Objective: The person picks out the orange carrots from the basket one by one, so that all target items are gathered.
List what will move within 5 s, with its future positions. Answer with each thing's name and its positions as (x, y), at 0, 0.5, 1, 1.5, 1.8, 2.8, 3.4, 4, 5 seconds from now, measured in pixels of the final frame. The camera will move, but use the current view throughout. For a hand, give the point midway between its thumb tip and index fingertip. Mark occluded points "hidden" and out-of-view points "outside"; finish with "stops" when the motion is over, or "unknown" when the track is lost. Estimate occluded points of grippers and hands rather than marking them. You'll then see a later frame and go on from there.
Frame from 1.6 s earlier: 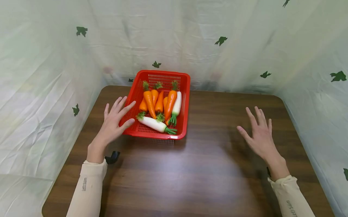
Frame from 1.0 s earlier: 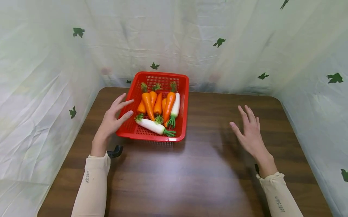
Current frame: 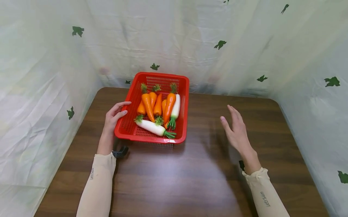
right hand: (219, 111) (214, 104) (212, 102) (202, 100) (199, 100) (178, 89) (170, 89) (165, 92) (165, 96)

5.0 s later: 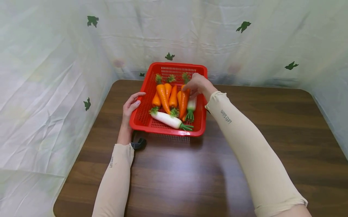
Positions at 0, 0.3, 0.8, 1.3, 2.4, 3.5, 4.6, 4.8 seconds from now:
orange toy carrot: (185, 99) (184, 95) (187, 94) (193, 96) (219, 102) (224, 112) (218, 116) (218, 116)
right hand: (181, 87) (181, 84) (186, 84) (189, 85) (215, 92) (220, 104) (221, 92) (215, 87)

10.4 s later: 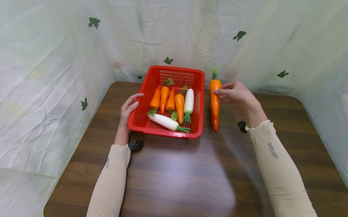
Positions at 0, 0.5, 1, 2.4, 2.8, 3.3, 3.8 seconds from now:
orange toy carrot: (215, 95) (225, 105) (227, 112) (228, 114) (228, 114) (228, 114) hidden
right hand: (210, 92) (221, 100) (223, 108) (225, 101) (214, 92) (198, 87) (181, 86)

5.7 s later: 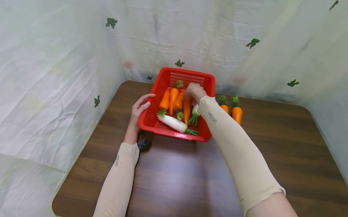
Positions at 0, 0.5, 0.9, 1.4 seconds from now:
orange toy carrot: (187, 108) (187, 108) (187, 106) (189, 99)
right hand: (180, 98) (182, 97) (183, 93) (187, 88)

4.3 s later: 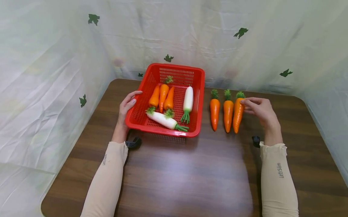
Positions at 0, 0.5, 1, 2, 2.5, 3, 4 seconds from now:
right hand: (236, 101) (236, 104) (236, 105) (241, 95) (223, 93) (209, 88) (179, 76)

